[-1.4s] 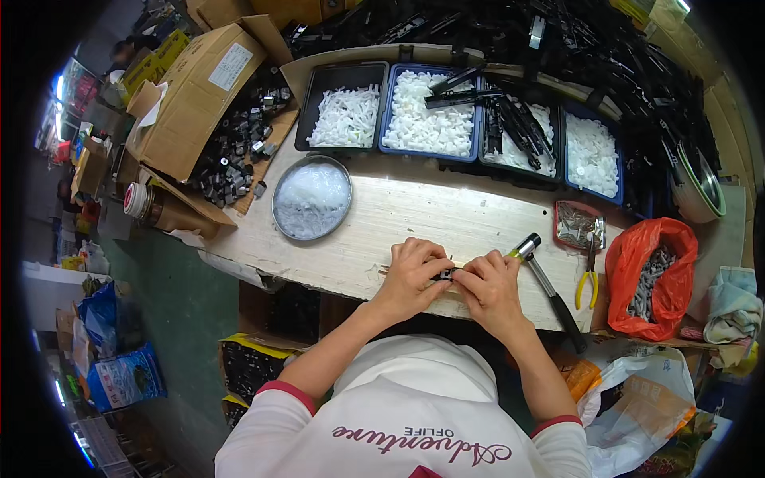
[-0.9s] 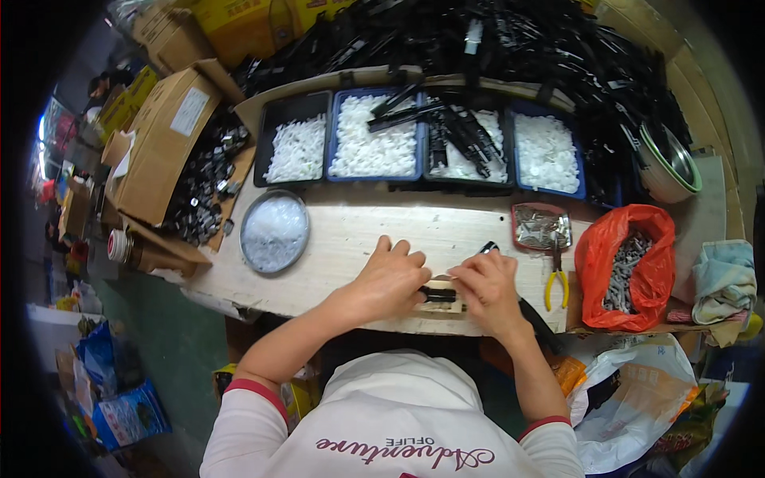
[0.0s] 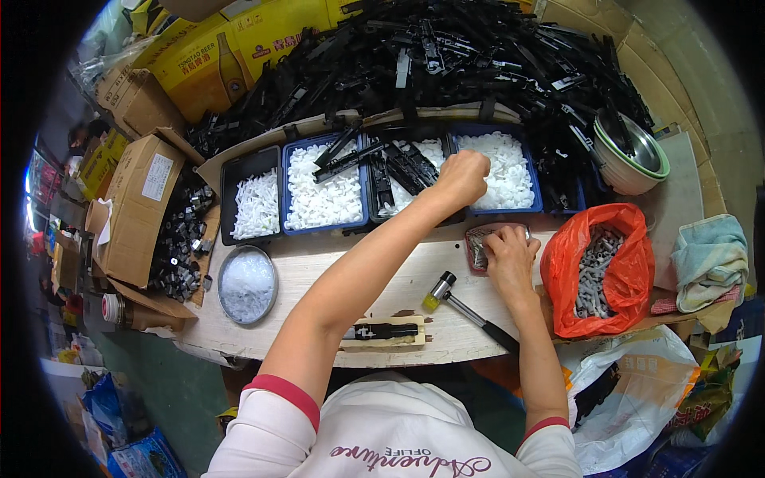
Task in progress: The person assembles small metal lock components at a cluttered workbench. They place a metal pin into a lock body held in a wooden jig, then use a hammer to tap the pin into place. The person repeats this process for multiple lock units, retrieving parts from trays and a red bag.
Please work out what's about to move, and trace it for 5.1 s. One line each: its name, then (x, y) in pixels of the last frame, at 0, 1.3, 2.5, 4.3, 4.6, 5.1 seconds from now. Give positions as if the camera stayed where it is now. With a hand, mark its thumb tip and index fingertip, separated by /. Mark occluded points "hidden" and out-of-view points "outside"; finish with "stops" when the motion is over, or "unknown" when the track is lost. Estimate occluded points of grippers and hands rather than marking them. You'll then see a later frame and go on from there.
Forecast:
long black plastic housing: (382, 331) (382, 331) (382, 331) (384, 333) (385, 333) (362, 337)
small white plastic piece: (484, 177) (389, 318) (377, 323) hidden hidden hidden
left hand: (472, 175)/(481, 173) (386, 320)/(399, 315) (361, 324)/(363, 312) (384, 336)/(384, 328) (388, 335)/(387, 328) (280, 210)/(285, 200)
right hand: (491, 250)/(485, 242) (404, 322)/(395, 314) (397, 329)/(395, 325) (573, 256)/(573, 251) (592, 255)/(599, 238) (590, 248)/(596, 234)

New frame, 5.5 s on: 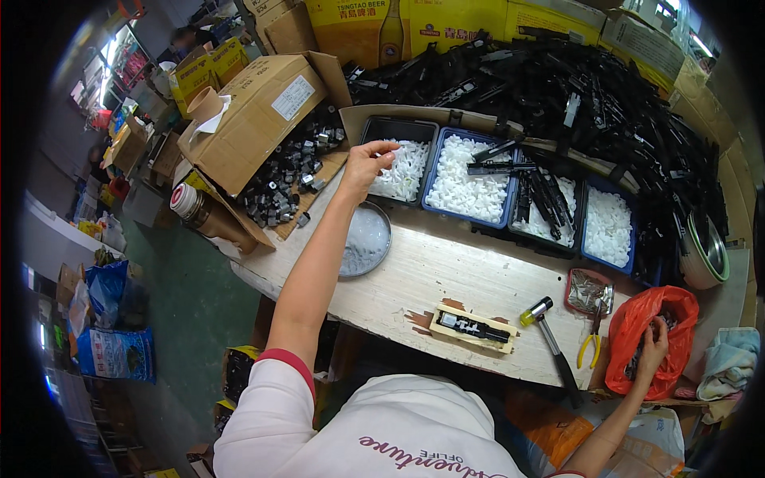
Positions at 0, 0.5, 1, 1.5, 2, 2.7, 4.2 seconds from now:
small grey plastic rod: hidden hidden (662, 319) (486, 312) (467, 313) (495, 332) (495, 335)
small white plastic lever: (393, 152) (363, 241) (363, 245) (442, 291) (458, 305) hidden hidden
left hand: (394, 156)/(398, 150) (362, 242)/(361, 233) (364, 252)/(365, 244) (438, 291)/(443, 287) (453, 299)/(457, 299) (470, 335)/(477, 314) (464, 336)/(471, 333)
right hand: (649, 327)/(654, 319) (649, 331)/(659, 315) (656, 324)/(660, 314) (493, 323)/(494, 308) (482, 326)/(480, 315) (508, 344)/(513, 330) (523, 290)/(517, 267)

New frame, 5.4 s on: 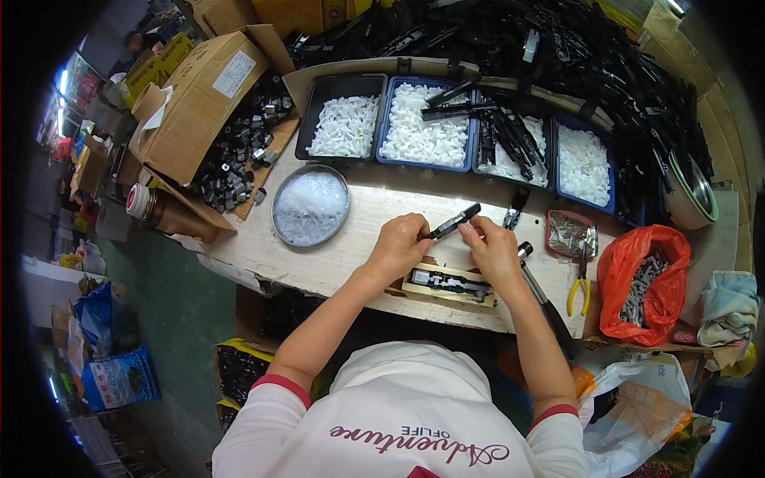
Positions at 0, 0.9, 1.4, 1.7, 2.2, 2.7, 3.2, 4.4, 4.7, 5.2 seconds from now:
small hammer with yellow tip: (540, 296) (540, 296) (526, 273) (530, 284) (505, 310) (511, 301) (487, 284) (531, 296) stops
yellow-handled pliers: (581, 281) (581, 281) (581, 281) (581, 281) (581, 281) (581, 281) (581, 281) (585, 282) (503, 298) (468, 307)
long black plastic housing: (451, 284) (436, 281) (456, 286) (461, 286) (457, 287) (453, 285) (443, 284) (425, 271) (433, 270) (427, 285)
black plastic cover: (452, 222) (430, 277) (455, 284) (460, 284) (455, 284) (452, 283) (441, 282) (429, 269) (435, 267) (427, 283)
left hand: (426, 242)/(420, 235) (390, 262)/(386, 259) (421, 288)/(445, 276) (414, 294)/(453, 288) (421, 295)/(453, 290) (418, 284)/(444, 253) (419, 289)/(424, 255) (433, 249)/(440, 228) (442, 274)/(447, 259) (438, 288)/(441, 283)
right hand: (463, 228)/(470, 228) (435, 290)/(430, 268) (525, 280)/(539, 256) (529, 296)/(532, 281) (501, 315)/(506, 306) (501, 300)/(506, 293) (468, 279)/(476, 278) (573, 284)/(582, 289) (497, 308)/(503, 303) (461, 321)/(472, 311)

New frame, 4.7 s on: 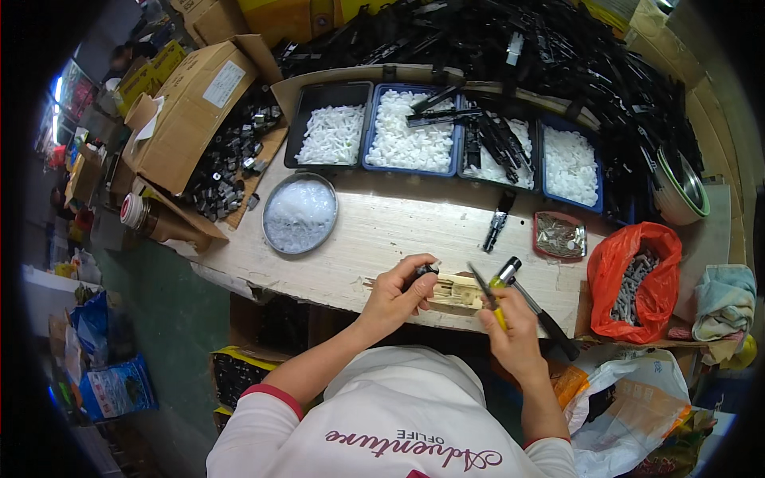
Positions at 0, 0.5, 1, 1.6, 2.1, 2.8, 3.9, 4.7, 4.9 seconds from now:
yellow-handled pliers: (491, 300) (453, 310) (487, 291) (559, 249) (565, 284) stops
long black plastic housing: (422, 274) (415, 289) hidden hidden hidden hidden hidden hidden hidden
long black plastic housing: (442, 117) (442, 117) (442, 117) (442, 117) (438, 117) (428, 284) (430, 285) (439, 287) (439, 287)
black plastic cover: (423, 271) (416, 287) hidden hidden hidden hidden hidden hidden hidden
small black and silver cap: hidden hidden hidden (243, 186) (248, 235) (382, 277) (413, 283) stops
left hand: (431, 278)/(436, 263) (427, 292)/(430, 286) (325, 323)/(319, 302) (264, 203)/(256, 195) (255, 228)/(254, 225) (381, 280)/(385, 266) (408, 281)/(407, 277) (428, 163)/(419, 158) (432, 147)/(421, 145)
right hand: (487, 311)/(493, 305) (451, 324)/(462, 314) (487, 298)/(499, 292) (548, 243)/(554, 237) (445, 127)/(438, 122) (446, 302)/(441, 295) (436, 293)/(432, 274) (547, 226)/(550, 222) (547, 226)/(548, 221)

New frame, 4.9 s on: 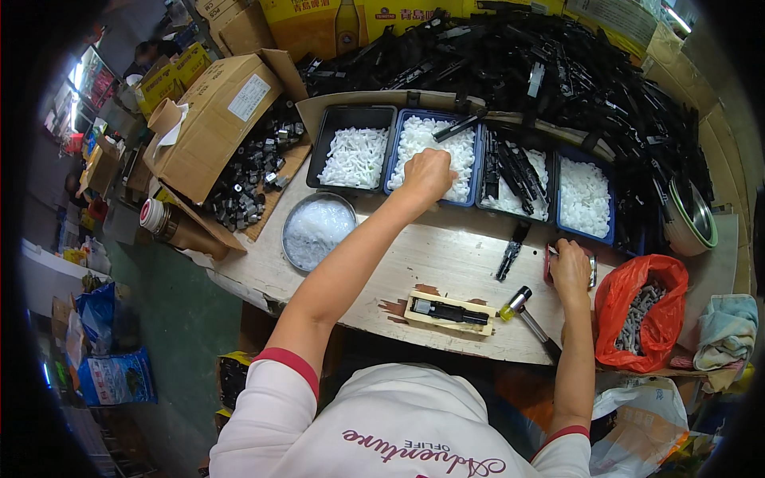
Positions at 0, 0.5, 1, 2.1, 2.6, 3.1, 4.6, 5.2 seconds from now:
small white plastic piece: hidden hidden (453, 244) (443, 287) (440, 298) hidden hidden hidden
left hand: (452, 174)/(441, 172) (442, 169)/(441, 168) (448, 243)/(451, 236) (432, 293)/(440, 279) (432, 300)/(437, 285) (436, 310)/(439, 299) (455, 287)/(458, 282) (442, 295)/(448, 291)
right hand: (558, 255)/(560, 250) (563, 255)/(562, 252) (517, 275)/(518, 272) (450, 291)/(454, 286) (448, 302)/(451, 300) (458, 305)/(456, 301) (488, 288)/(473, 280) (457, 301)/(460, 294)

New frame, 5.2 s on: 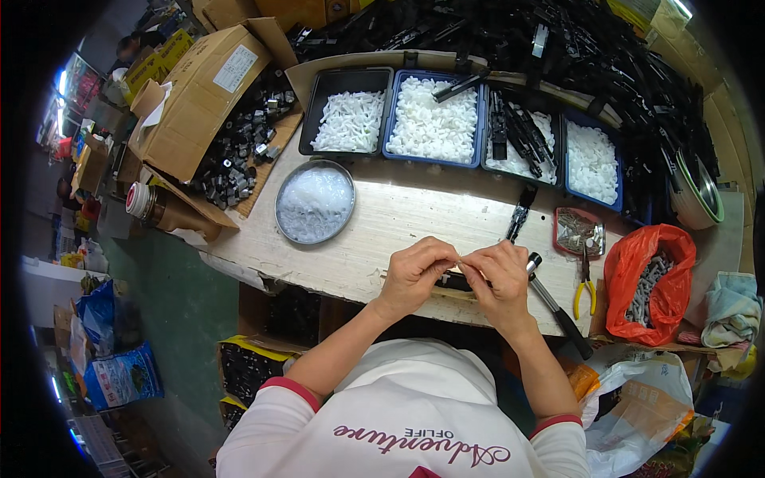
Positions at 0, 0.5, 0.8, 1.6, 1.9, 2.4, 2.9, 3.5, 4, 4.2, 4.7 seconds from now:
long black plastic housing: (454, 281) (446, 280) (467, 282) (474, 284) (474, 284) (474, 284) (474, 284) (474, 284) (474, 284) (458, 281) (455, 282)
small white plastic piece: hidden hidden hidden hidden (562, 176) (502, 257) (492, 266) (483, 262) (475, 272) hidden hidden
left hand: (448, 263)/(455, 258) (444, 293)/(450, 272) (446, 289)/(450, 275) (564, 176)/(565, 167) (559, 186)/(559, 179) (499, 263)/(505, 255) (484, 267)/(495, 263) (468, 258)/(483, 259) (455, 267)/(460, 257) (445, 283)/(446, 276) (449, 287)/(450, 283)
right hand: (465, 269)/(467, 262) (464, 289)/(461, 282) (481, 282)/(478, 273) (563, 232)/(562, 225) (569, 224)/(568, 220) (528, 241)/(526, 237) (505, 245)/(504, 243) (492, 263)/(495, 255) (481, 278)/(483, 271) (472, 284)/(473, 281) (469, 283)/(469, 280)

